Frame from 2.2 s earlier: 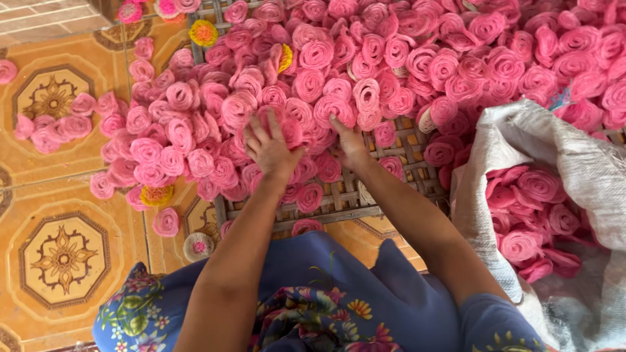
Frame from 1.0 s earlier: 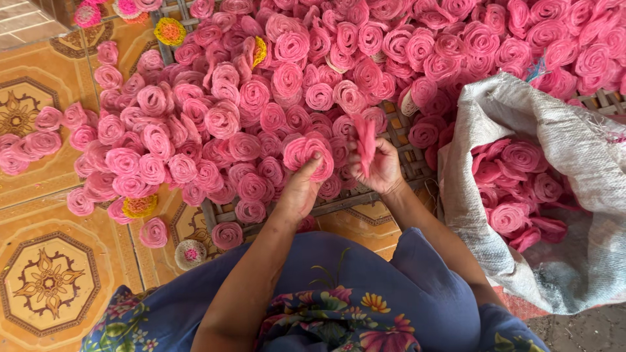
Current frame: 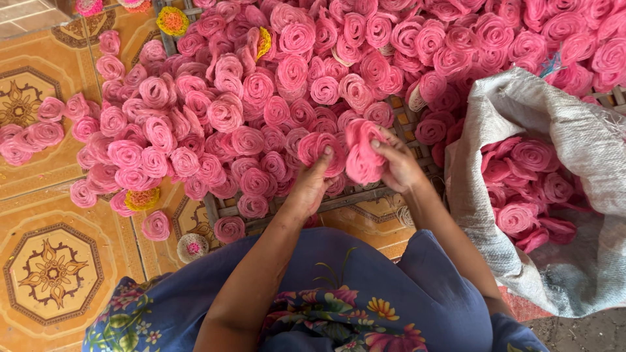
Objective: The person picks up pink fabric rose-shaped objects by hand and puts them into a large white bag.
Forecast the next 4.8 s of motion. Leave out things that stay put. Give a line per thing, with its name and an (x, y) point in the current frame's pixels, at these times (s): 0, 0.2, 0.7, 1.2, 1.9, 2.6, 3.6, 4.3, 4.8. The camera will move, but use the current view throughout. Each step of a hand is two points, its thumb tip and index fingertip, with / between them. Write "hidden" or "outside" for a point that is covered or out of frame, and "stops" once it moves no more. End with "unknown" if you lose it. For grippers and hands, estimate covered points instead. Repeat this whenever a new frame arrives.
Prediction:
bunch of pink fabric roses: (365, 152) (343, 163) (342, 163) (533, 170) (538, 212) (538, 212) hidden hidden hidden
bunch of pink fabric roses: (321, 153) (325, 152) (324, 151) (317, 143) (306, 150) (302, 151) (564, 187) stops
small bunch of pink fabric roses: hidden hidden hidden (383, 152) (380, 149) (343, 157) (537, 181) stops
bunch of pink fabric roses: hidden hidden hidden hidden hidden hidden (345, 172) (336, 153) (335, 135)
left hand: (326, 150)/(330, 145) (304, 145)/(341, 144) (307, 143)/(339, 137) (301, 141)/(320, 141) (295, 148)/(309, 150) (289, 149)/(306, 154) (321, 184)/(328, 162) (299, 165)/(290, 131) (298, 157)/(287, 141)
right hand: (375, 141)/(364, 126) (347, 164)/(341, 144) (344, 168)/(347, 144) (529, 171)/(549, 145) (378, 150)/(387, 144) (343, 166)/(350, 145) (392, 167)/(401, 154) (337, 161)/(335, 133) (333, 153)/(333, 131)

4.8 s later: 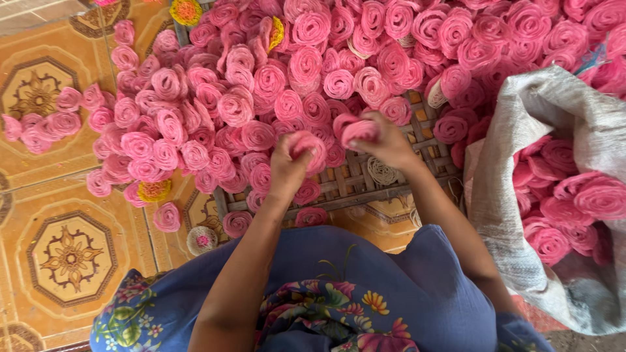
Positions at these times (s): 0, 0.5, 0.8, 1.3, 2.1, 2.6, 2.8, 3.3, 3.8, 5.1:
bunch of pink fabric roses: (307, 152) (411, 162) (465, 174) (591, 202) (591, 202) (591, 202) (591, 202) hidden hidden hidden
bunch of pink fabric roses: (355, 131) (432, 162) (488, 179) (619, 221) (619, 221) (619, 221) (619, 221) hidden hidden hidden
small bunch of pink fabric roses: hidden hidden (303, 134) (301, 124) (330, 142) (348, 140) (383, 172) (584, 182) stops
bunch of pink fabric roses: hidden hidden (394, 108) (383, 99) (392, 129) (379, 142) (404, 157) (609, 213) stops
bunch of pink fabric roses: hidden hidden hidden hidden hidden hidden hidden (333, 122) (320, 123) (399, 154)
left hand: (316, 153)/(306, 136) (367, 155)/(368, 142) (315, 156)/(303, 123) (307, 127)/(305, 120) (333, 142)/(331, 134) (359, 151)/(333, 122) (386, 176)/(357, 131) (342, 153)/(320, 99) (313, 142)/(305, 108) (340, 140)/(346, 125)
right hand: (352, 150)/(354, 127) (429, 168)/(433, 151) (529, 167)/(586, 134) (381, 125)/(391, 105) (390, 131)/(400, 118) (383, 144)/(378, 132) (411, 158)/(402, 142) (388, 143)/(385, 129) (320, 123)/(332, 110) (420, 152)/(419, 132)

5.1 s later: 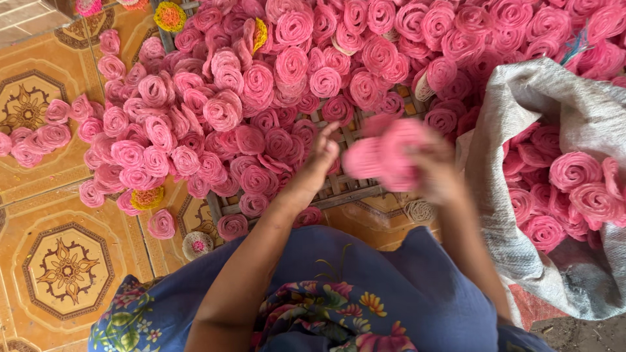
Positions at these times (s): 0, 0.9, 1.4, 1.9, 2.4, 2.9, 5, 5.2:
bunch of pink fabric roses: (389, 154) (595, 200) (595, 200) (595, 200) (595, 200) hidden hidden hidden
small bunch of pink fabric roses: hidden (307, 137) (314, 150) (309, 124) (395, 138) (587, 182) hidden hidden
bunch of pink fabric roses: hidden (312, 167) (325, 178) (371, 137) (400, 167) (588, 216) hidden hidden
bunch of pink fabric roses: hidden hidden hidden hidden (303, 146) (298, 146) (564, 194) (564, 194)
left hand: (330, 144)/(336, 129) (295, 177)/(302, 124) (307, 162)/(308, 137) (308, 125)/(309, 117) (360, 158)/(358, 151) (274, 164)/(290, 129) (308, 166)/(303, 146) (308, 171)/(306, 159)
right hand: (409, 152)/(408, 133) (308, 178)/(329, 147) (326, 187)/(335, 161) (376, 137)/(373, 124) (416, 156)/(429, 138) (378, 148)/(373, 125) (407, 117)/(421, 92) (344, 122)/(358, 75)

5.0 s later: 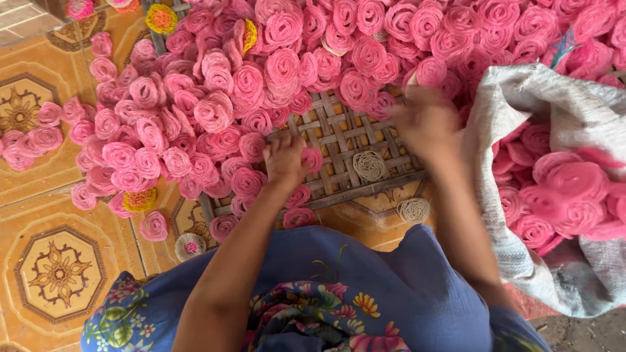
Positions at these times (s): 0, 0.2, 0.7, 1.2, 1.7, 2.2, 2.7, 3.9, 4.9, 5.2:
bunch of pink fabric roses: (364, 93) (364, 93) (380, 77) (408, 92) (369, 115) (361, 124) (367, 127) hidden (616, 209) (616, 209)
small bunch of pink fabric roses: hidden (294, 195) (290, 202) (289, 205) (313, 146) (296, 142) (298, 142) hidden hidden hidden
bunch of pink fabric roses: hidden hidden hidden (334, 168) (334, 168) (334, 168) (334, 168) (334, 168) (369, 128) (359, 124)
bunch of pink fabric roses: hidden hidden hidden hidden hidden hidden hidden (365, 123) (376, 92) (421, 110)
left hand: (305, 163)/(300, 143) (305, 168)/(302, 155) (285, 194)/(287, 173) (280, 193)/(288, 188) (304, 143)/(305, 137) (313, 146)/(297, 135) (310, 146)/(297, 133) (335, 176)/(325, 146) (373, 146)/(354, 112) (364, 134)/(359, 111)
right hand: (402, 112)/(416, 87) (340, 118)/(353, 71) (371, 102)/(366, 81) (426, 103)/(433, 82) (394, 112)/(387, 102) (381, 126)/(379, 109) (389, 131)/(385, 118) unknown

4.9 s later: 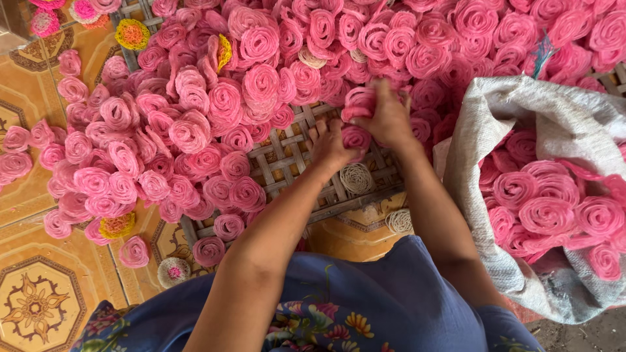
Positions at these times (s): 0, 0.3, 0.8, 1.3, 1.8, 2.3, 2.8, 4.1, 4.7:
bunch of pink fabric roses: (355, 139) (345, 137) (347, 142) (600, 198) hidden hidden hidden hidden hidden
bunch of pink fabric roses: (360, 104) (405, 121) (361, 146) (608, 203) hidden hidden hidden hidden hidden
bunch of pink fabric roses: hidden hidden hidden hidden hidden (245, 123) (272, 151) (540, 182) (540, 182)
small bunch of pink fabric roses: hidden hidden hidden hidden hidden (276, 90) (347, 131) hidden hidden
pink fabric rose: hidden hidden hidden hidden hidden hidden hidden (284, 173) (280, 160)
left hand: (361, 156)/(340, 123) (351, 145)/(345, 123) (333, 149)/(331, 130) (251, 140)/(191, 125) (249, 143)/(197, 140) (257, 125)/(217, 104) (273, 154)/(259, 142) (302, 193)/(271, 153) (280, 172)/(266, 150)
right hand: (353, 122)/(376, 86) (409, 130)/(399, 113) (372, 158)/(371, 131) (425, 127)/(441, 99) (323, 139)/(358, 105) (269, 114)/(265, 64) (360, 126)/(355, 105) (381, 161)/(380, 153) (386, 168)/(387, 151)

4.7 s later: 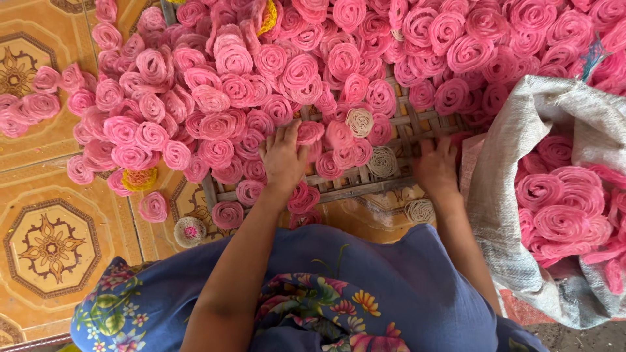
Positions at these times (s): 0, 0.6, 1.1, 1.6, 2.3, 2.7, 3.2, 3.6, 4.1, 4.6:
small bunch of pink fabric roses: hidden (310, 148) (310, 148) (311, 146) (318, 132) (335, 136) hidden hidden hidden hidden
bunch of pink fabric roses: hidden hidden (379, 133) (371, 134) (378, 117) (365, 137) (478, 165) (588, 192) stops
small bunch of pink fabric roses: hidden hidden hidden hidden hidden hidden (294, 161) (295, 149) (288, 140) (321, 142)
bunch of pink fabric roses: hidden hidden hidden hidden hidden hidden (332, 164) (334, 155) (331, 124) (363, 143)
left hand: (307, 145)/(297, 120) (300, 134)/(290, 121) (308, 159)/(291, 120) (311, 158)/(305, 132) (321, 131)/(314, 125) (339, 143)/(336, 139) (310, 172)/(294, 131) (298, 158)/(290, 135) (277, 135)/(275, 129) (314, 137)/(309, 127)
right hand: (413, 158)/(417, 140) (422, 166)/(425, 150) (385, 138)/(389, 111) (363, 130)/(382, 122) (387, 123)/(387, 111) (370, 142)/(373, 115) (515, 163)/(527, 153) (337, 169)/(329, 148) (330, 140)/(347, 118) (376, 141)/(368, 130)

